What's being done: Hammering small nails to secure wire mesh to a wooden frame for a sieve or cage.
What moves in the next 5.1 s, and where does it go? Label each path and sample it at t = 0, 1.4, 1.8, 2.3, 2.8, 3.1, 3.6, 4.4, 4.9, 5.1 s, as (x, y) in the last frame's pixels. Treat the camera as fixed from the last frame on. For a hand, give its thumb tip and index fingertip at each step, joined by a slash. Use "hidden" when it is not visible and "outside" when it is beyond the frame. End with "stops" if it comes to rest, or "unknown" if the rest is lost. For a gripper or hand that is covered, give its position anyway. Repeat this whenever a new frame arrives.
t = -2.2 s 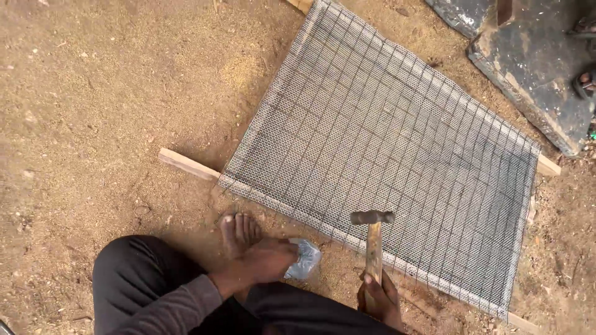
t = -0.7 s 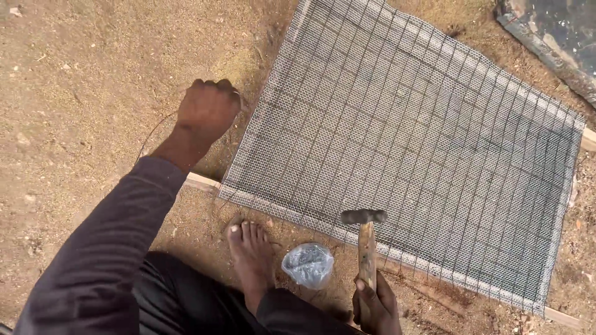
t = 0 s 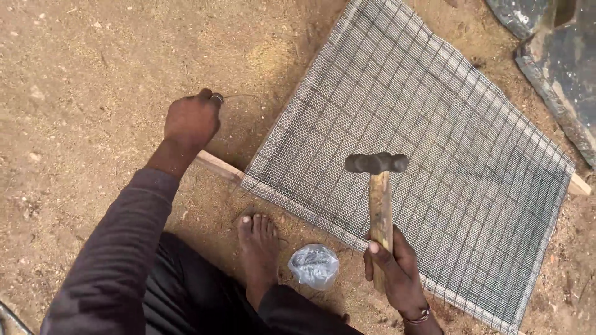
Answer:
ball-peen hammer with wooden handle: (380, 207) (447, 282) (450, 291) (448, 284) (442, 278) (446, 277) (476, 168) (405, 51) (385, 51) (367, 45)
left hand: (213, 118)/(213, 106) (302, 259)/(306, 256) (304, 258)/(307, 251) (312, 256)/(314, 248) (316, 257)/(319, 247) (324, 258)/(332, 243) (311, 111)/(316, 98) (327, 22)/(329, 21) (326, 26)/(326, 27) (324, 28)/(323, 28)
right hand: (375, 241)/(367, 236) (431, 317)/(423, 306) (435, 320)/(423, 313) (432, 319)/(422, 310) (427, 312)/(418, 305) (433, 311)/(423, 304) (472, 195)/(456, 200) (403, 73)/(389, 82) (380, 72)/(369, 78) (360, 68)/(355, 73)

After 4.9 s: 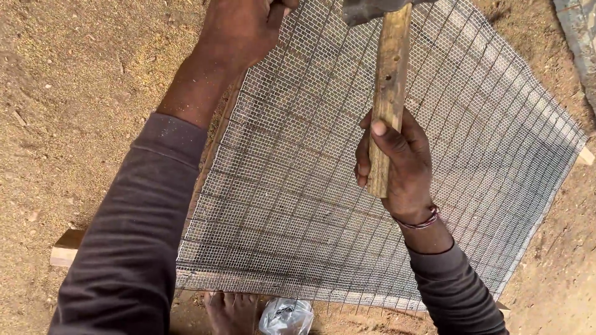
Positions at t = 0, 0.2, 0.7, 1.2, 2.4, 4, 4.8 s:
ball-peen hammer with wooden handle: (390, 79) (359, 61) (339, 53) (377, 28) (326, 9) (308, 39) (406, 68)
left hand: (287, 2)/(288, 3) (284, 5)/(281, 4) (277, 5)/outside outside/(248, 6) (261, 3)/(255, 16) (299, 325)/(299, 312) (304, 312)/(304, 298)
right hand: (381, 123)/(363, 122) (347, 108)/(340, 106) (314, 99)/(318, 95) (338, 79)/(339, 72) (324, 59)/(329, 60) (300, 101)/(316, 95) (386, 108)/(385, 110)

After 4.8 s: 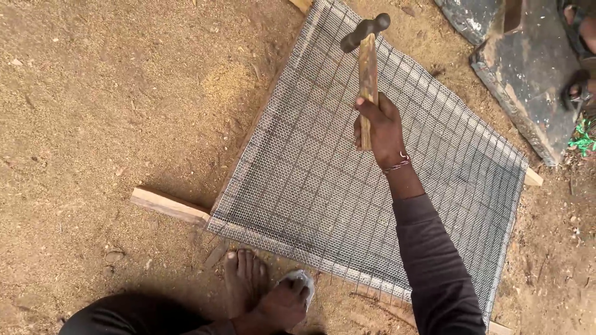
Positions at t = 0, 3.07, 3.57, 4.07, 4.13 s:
ball-peen hammer with wooden handle: (368, 76) (366, 64) (341, 65) (342, 53) (354, 49)
right hand: (358, 99)/(358, 105) (360, 85)/(353, 85) (333, 79)/(330, 82) (334, 69)/(331, 77) (342, 66)/(338, 73)

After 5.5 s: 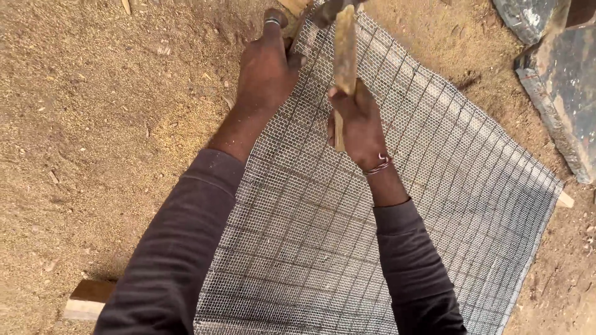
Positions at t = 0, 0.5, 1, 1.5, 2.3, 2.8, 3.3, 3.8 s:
ball-peen hammer with wooden handle: (345, 58) (393, 35) (355, 47) (368, 46) (372, 316) outside outside outside
wooden sieve frame with wire mesh: (368, 191) (368, 191) (368, 191) (368, 191) (368, 191) (368, 191) (444, 315) outside
left hand: (304, 50)/(286, 15) (304, 46)/(288, 26) (306, 48)/(290, 30) (309, 56)/(284, 22) unknown
right hand: (345, 82)/(345, 81) (384, 57)/(371, 71) (346, 92)/(352, 85) (345, 92)/(352, 90) outside outside outside outside

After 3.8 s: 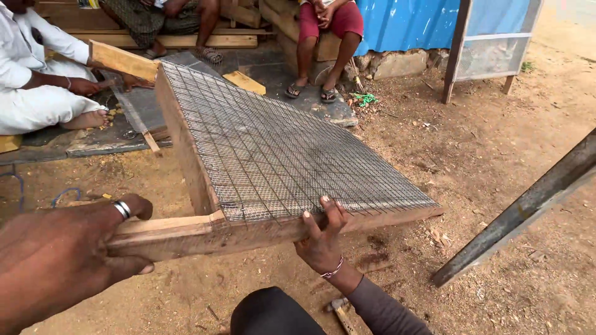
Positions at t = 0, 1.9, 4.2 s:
wooden sieve frame with wire mesh: (284, 158) (331, 89) (426, 115)
left hand: (151, 268)/(143, 222) (229, 121)/(195, 69) unknown
right hand: (296, 227)/(304, 213) (324, 63)/(357, 24) (312, 263)/(301, 236)

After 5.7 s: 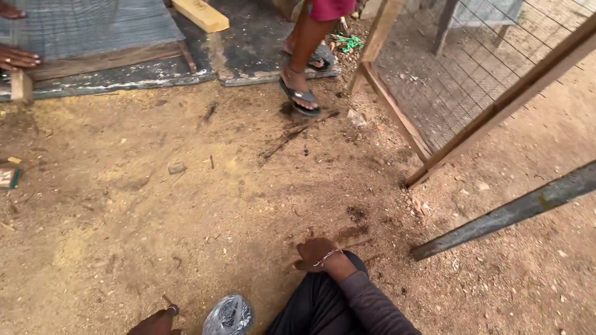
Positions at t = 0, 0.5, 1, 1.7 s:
left hand: (174, 329)/(173, 310) (186, 327)/(179, 306) stops
right hand: (296, 267)/(307, 254) (294, 256)/(299, 247) (298, 254)/(301, 249) (299, 250)/(306, 247)

